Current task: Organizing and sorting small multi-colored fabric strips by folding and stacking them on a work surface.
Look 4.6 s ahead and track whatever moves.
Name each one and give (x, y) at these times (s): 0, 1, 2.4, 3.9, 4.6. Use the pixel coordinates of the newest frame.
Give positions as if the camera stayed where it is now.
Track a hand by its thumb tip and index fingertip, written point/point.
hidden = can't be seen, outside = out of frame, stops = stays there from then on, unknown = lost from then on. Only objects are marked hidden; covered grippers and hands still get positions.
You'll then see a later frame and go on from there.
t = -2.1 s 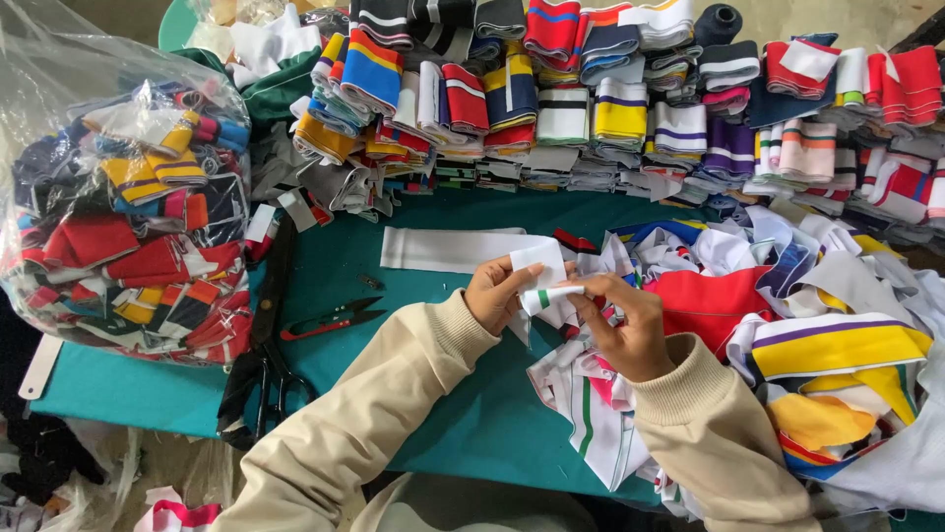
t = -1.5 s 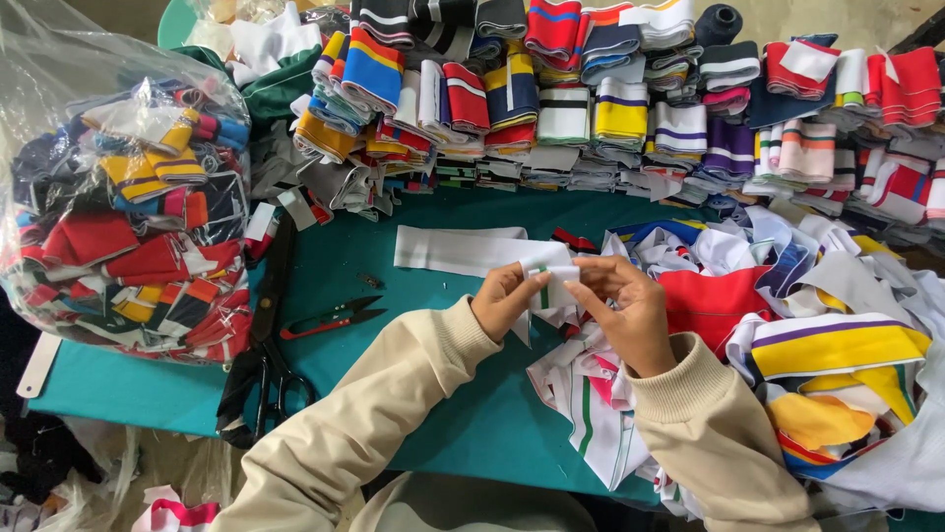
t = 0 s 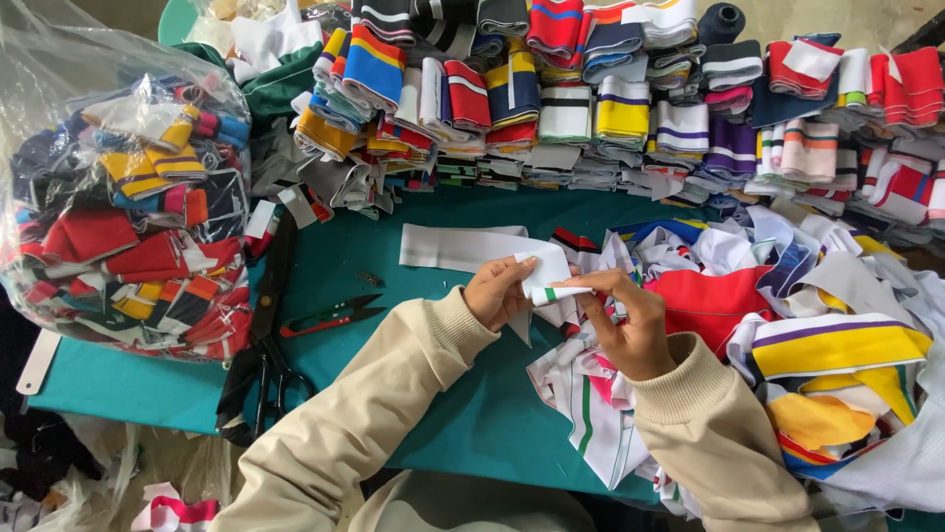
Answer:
left hand: (537, 257)/(548, 263) (539, 263)/(545, 249) (533, 255)/(543, 251) (547, 269)/(551, 259) (554, 272)/(562, 261)
right hand: (577, 292)/(570, 288) (571, 284)/(581, 264) (570, 301)/(565, 296) (563, 298)/(549, 294) (577, 284)/(571, 257)

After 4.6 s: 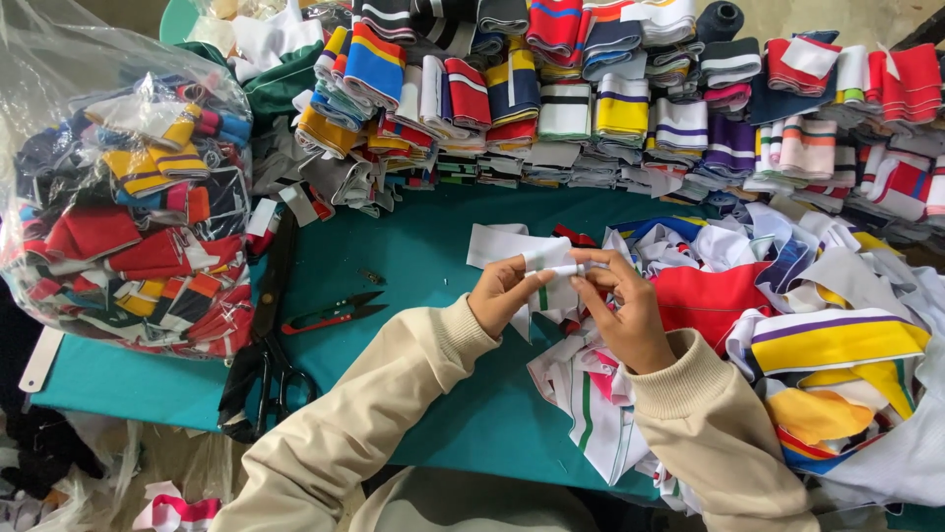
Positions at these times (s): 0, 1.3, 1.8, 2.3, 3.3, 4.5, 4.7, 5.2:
left hand: (553, 270)/(561, 260) (544, 260)/(545, 258) (542, 260)/(548, 260) (558, 276)/(567, 266) (541, 270)/(556, 253) (531, 249)/(538, 233) (532, 253)/(537, 237) (534, 270)/(548, 261)
right hand: (576, 281)/(570, 255) (551, 305)/(540, 303) (552, 306)/(547, 301) (581, 279)/(583, 245) (561, 295)/(549, 291) (536, 309)/(549, 238) (544, 303)/(558, 235) (556, 300)/(546, 294)

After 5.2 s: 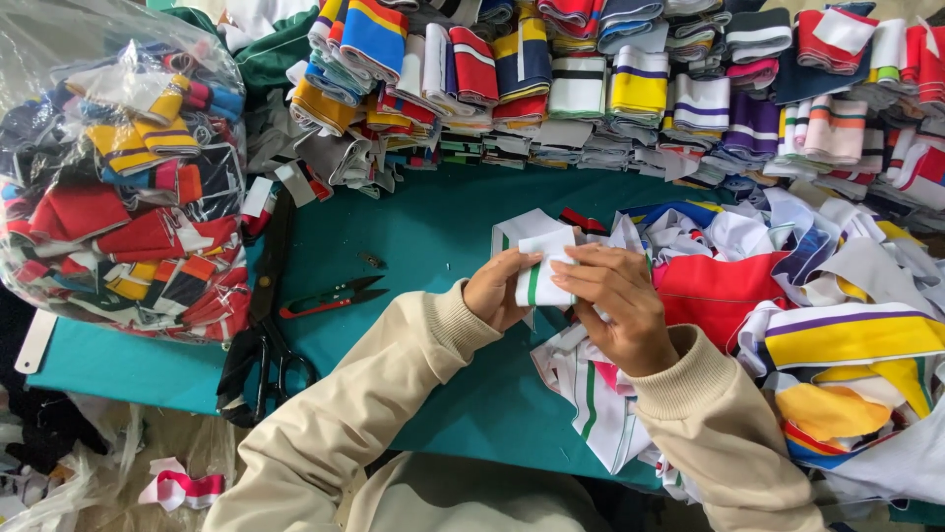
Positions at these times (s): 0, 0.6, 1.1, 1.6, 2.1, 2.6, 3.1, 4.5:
white fabric strip with green stripe: (543, 272) (565, 259) (540, 248) (548, 270) (557, 270) (540, 254) (544, 262) (543, 255)
left hand: (539, 259)/(554, 249) (538, 243)/(561, 232) (531, 235)/(533, 215) (548, 253)/(557, 243) (566, 275)/(572, 261) (528, 241)/(545, 233) (548, 254)/(561, 249) (535, 246)/(543, 228)
right hand: (562, 292)/(551, 285) (585, 268)/(594, 234) (567, 279)/(578, 240) (562, 290)/(554, 287) (583, 269)/(576, 259) (541, 300)/(561, 228) (565, 286)/(547, 270) (559, 286)/(563, 229)

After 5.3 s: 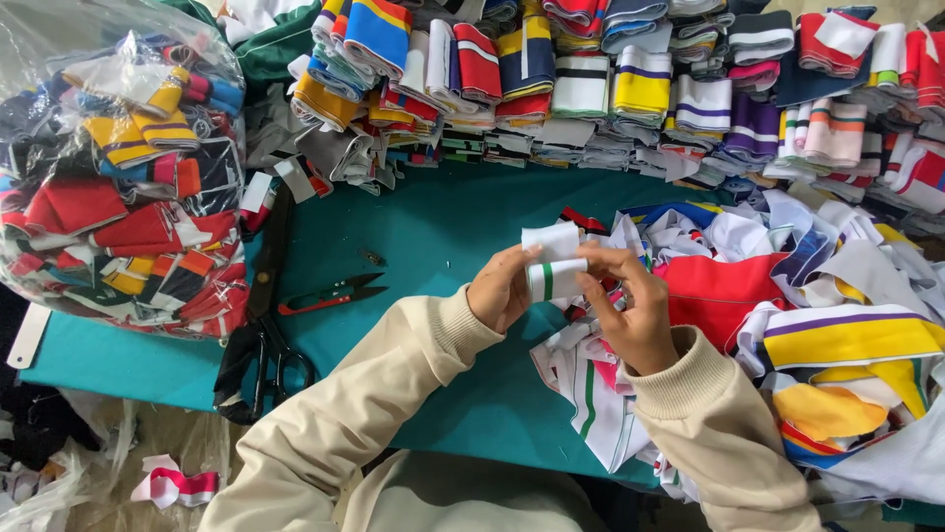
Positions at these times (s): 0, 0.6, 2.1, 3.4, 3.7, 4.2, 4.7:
white fabric strip with green stripe: (554, 269) (538, 248) (568, 262) (572, 282) (564, 283) stops
left hand: (542, 245)/(561, 239) (529, 241)/(539, 225) (564, 265)/(577, 258) (572, 281)/(585, 274) (563, 267)/(575, 278) (563, 267)/(569, 271) (567, 263)/(569, 263)
right hand: (583, 275)/(578, 256) (543, 298)/(563, 228) (582, 269)/(583, 255) (581, 271)/(591, 249) (576, 271)/(581, 271) (570, 282)/(566, 286) (577, 280)/(574, 281)

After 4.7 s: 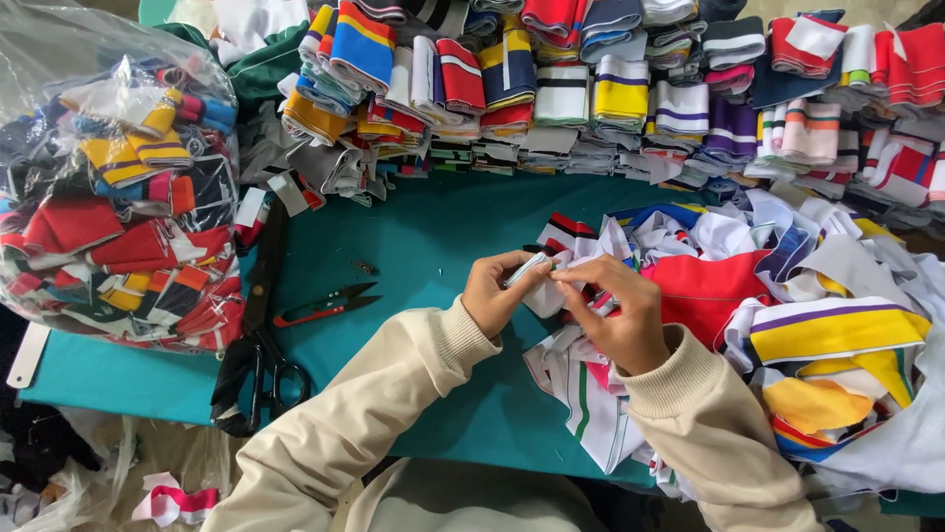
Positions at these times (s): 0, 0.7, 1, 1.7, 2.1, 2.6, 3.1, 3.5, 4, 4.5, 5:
white fabric strip with green stripe: (540, 284) (557, 300) (562, 287) (570, 262) (668, 163) (686, 86) (672, 98) stops
red fabric strip with black stripe: hidden hidden hidden (558, 281) (558, 281) (558, 281) (558, 281) (568, 275) (495, 245) (490, 233) (545, 255)
left hand: (551, 265)/(554, 266) (561, 293)/(563, 276) (560, 290)/(568, 283) (558, 272)/(547, 268) (538, 249)/(541, 237) (528, 244)/(534, 235) (527, 248)/(536, 240) (542, 279)/(540, 278) (448, 205)/(458, 192) (466, 209)/(446, 163) (529, 267)/(533, 211)
right hand: (559, 282)/(557, 283) (574, 286)/(545, 285) (576, 292)/(554, 262) (563, 283)/(573, 260) (657, 172)/(674, 142) (681, 81)/(705, 56) (667, 82)/(696, 68) (602, 212)/(601, 197) (569, 271)/(568, 250) (532, 289)/(531, 284) (578, 242)/(582, 217)

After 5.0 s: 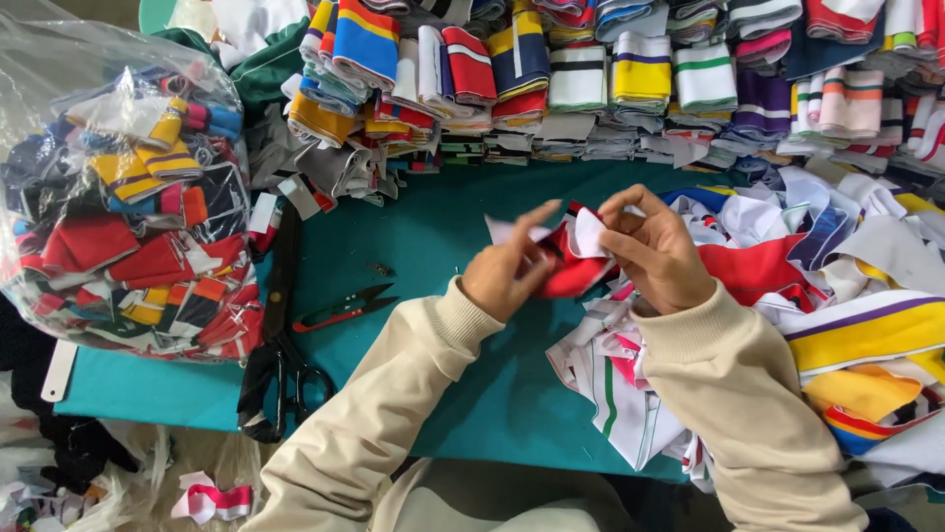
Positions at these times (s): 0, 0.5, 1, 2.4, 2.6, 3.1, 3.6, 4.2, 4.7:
red fabric strip with black stripe: (569, 254) (554, 256) (555, 233) (617, 205) (616, 204) (612, 210) (573, 255) (564, 257) (560, 246)
left hand: (551, 265)/(553, 207) (545, 242)/(527, 268) (514, 218)/(510, 208) (500, 215)/(494, 213) (512, 223)/(493, 215) (502, 216)/(479, 208) (552, 243)/(560, 230) (550, 257)/(555, 218) (513, 251)/(525, 218)
right hand: (603, 237)/(606, 211) (560, 290)/(554, 221) (615, 235)/(620, 217) (722, 172)/(734, 178) (710, 174)/(732, 195) (705, 177)/(744, 160) (583, 238)/(577, 231) (571, 278)/(563, 234) (594, 245)/(597, 230)

